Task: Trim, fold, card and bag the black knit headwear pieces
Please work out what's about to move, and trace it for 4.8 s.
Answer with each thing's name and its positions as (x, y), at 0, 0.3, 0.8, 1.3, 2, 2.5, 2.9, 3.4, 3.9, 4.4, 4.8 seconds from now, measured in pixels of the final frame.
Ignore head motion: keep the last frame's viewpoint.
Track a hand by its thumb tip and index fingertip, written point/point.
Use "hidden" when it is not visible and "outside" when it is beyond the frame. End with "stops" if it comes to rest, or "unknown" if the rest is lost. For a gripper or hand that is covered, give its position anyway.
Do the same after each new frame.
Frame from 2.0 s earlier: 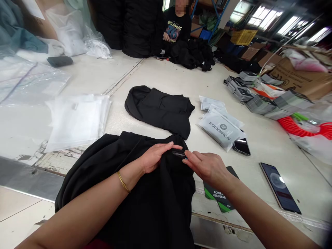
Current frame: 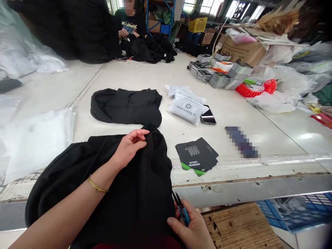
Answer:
blue-handled thread snips: (182, 210) (187, 232) outside (184, 222) (172, 169) (175, 174) (166, 172) (199, 176) (134, 151) (136, 148) (136, 148)
black knit headwear piece: (119, 181) (121, 191) (118, 197) (114, 211) (102, 216) (102, 207) (106, 202) (96, 199) (84, 202) (82, 181) (82, 180)
left hand: (146, 142)/(148, 133) (155, 148)/(156, 143) (156, 167)/(162, 151) (145, 174)/(159, 157) (83, 171)/(83, 165) (131, 198)/(133, 185) (111, 197)/(110, 183) outside/(180, 219) (120, 150)/(120, 149) (113, 146)/(115, 150) (112, 146)/(113, 151)
right hand: (169, 219)/(171, 211) (171, 231)/(170, 216) outside/(150, 234) (172, 219)/(170, 218) (163, 174)/(163, 165) (166, 179)/(166, 173) (159, 176)/(160, 165) (194, 169)/(184, 170) (126, 156)/(127, 155) (126, 153)/(128, 150) (127, 152)/(129, 149)

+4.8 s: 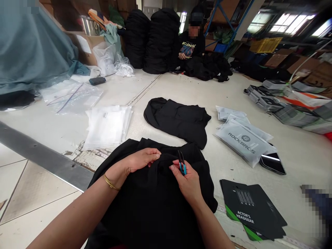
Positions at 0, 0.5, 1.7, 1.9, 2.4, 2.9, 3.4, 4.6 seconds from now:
blue-handled thread snips: (182, 165) (210, 164) (196, 141) (205, 136) (230, 107) (231, 192) (187, 170) (194, 162)
black knit headwear piece: (153, 187) (159, 186) (165, 167) (165, 167) (165, 167) hidden hidden hidden
black knit headwear piece: (178, 120) (178, 120) (178, 120) (178, 118) (184, 106) (160, 191) (155, 196) (154, 195)
left hand: (164, 155)/(161, 160) (149, 155)/(148, 148) (165, 138)/(167, 138) (155, 124)/(160, 123) (159, 92)/(159, 94) unknown
right hand: (173, 166)/(173, 163) (200, 164)/(202, 158) (195, 142)/(195, 141) (202, 136)/(200, 138) (225, 108)/(222, 109) (215, 189)/(207, 189) (181, 169)/(179, 168) (182, 161)/(185, 159)

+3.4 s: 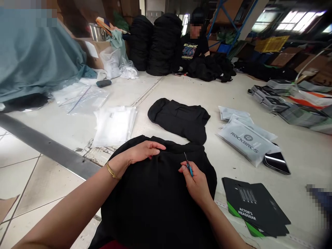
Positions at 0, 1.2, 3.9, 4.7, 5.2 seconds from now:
blue-handled thread snips: (189, 167) (196, 158) (237, 247) (236, 199) (232, 164)
black knit headwear piece: (158, 190) (158, 188) (153, 180) (148, 173) (152, 174)
right hand: (183, 166)/(181, 165) (184, 157)/(187, 157) (223, 237)/(219, 231) (223, 192)/(222, 190) (224, 159)/(219, 159)

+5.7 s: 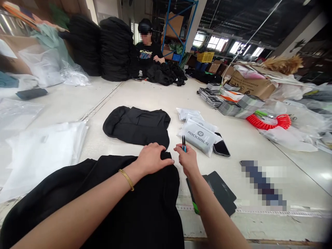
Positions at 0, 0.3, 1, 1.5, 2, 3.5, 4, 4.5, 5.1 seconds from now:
blue-handled thread snips: (184, 146) (180, 157) (181, 158) (182, 159) (174, 141) hidden outside (134, 169) (132, 170)
black knit headwear piece: (114, 201) (120, 197) (124, 192) (122, 187) (116, 186) hidden hidden hidden hidden
black knit headwear piece: (138, 126) (138, 126) (138, 126) (138, 126) (139, 126) hidden (114, 215) (119, 208) (118, 212)
left hand: (168, 157)/(164, 150) (162, 150)/(164, 151) (161, 148)/(164, 144) (166, 154)/(166, 145) (155, 144)/(158, 139) unknown
right hand: (176, 146)/(177, 146) (172, 154)/(172, 154) (172, 156)/(173, 155) (172, 156)/(174, 156) (166, 142)/(167, 141) unknown

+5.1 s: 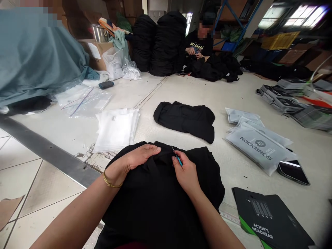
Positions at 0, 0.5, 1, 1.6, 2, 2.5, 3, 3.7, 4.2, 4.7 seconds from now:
blue-handled thread snips: (178, 159) (204, 213) (196, 244) (245, 201) (225, 167) (223, 166) (249, 190) (242, 198) (231, 189) (248, 182)
left hand: (164, 148)/(162, 157) (172, 174)/(173, 150) (225, 166)/(212, 149) (222, 151)/(220, 150) (221, 152)/(221, 151) (221, 153)/(220, 152) (225, 166)/(220, 159) (215, 150)/(220, 159) stops
right hand: (175, 157)/(172, 152) (195, 207)/(188, 197) (197, 245)/(189, 228) (234, 198)/(235, 188) (223, 170)/(229, 166) (223, 169)/(226, 167) (250, 188)/(241, 187) (237, 194)/(237, 185) (229, 189)/(228, 183) (246, 185)/(241, 181)

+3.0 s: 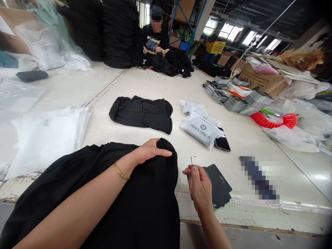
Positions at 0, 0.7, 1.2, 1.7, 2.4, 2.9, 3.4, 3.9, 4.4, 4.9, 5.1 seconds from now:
blue-handled thread snips: (192, 168) (186, 176) (179, 171) (190, 162) (193, 156) (168, 162) (200, 178) (172, 133) (208, 97) (173, 227) outside
black knit headwear piece: (114, 192) (114, 191) (115, 191) (114, 191) (113, 191) (111, 194) (112, 195) (124, 185) (124, 185) hidden hidden
black knit headwear piece: (142, 113) (142, 113) (142, 113) (142, 113) (142, 113) (142, 113) (142, 113) (143, 113) (147, 88) (117, 203) (107, 209)
left hand: (172, 153)/(170, 147) (165, 141)/(171, 148) (165, 141)/(172, 147) (166, 141)/(172, 147) (166, 142)/(172, 147) (168, 144)/(171, 150) (179, 153)/(172, 140) (126, 123)/(132, 121) (105, 67)/(111, 64) (144, 191)/(145, 186) (173, 161)/(167, 143)
right hand: (192, 166)/(188, 167) (182, 175)/(184, 166) (177, 173)/(178, 167) (188, 165)/(185, 162) (184, 151)/(189, 149) (167, 164)/(164, 157) (194, 174)/(190, 174) (169, 134)/(170, 131) (195, 100)/(195, 100) (164, 231)/(160, 225) (160, 247)/(152, 248)

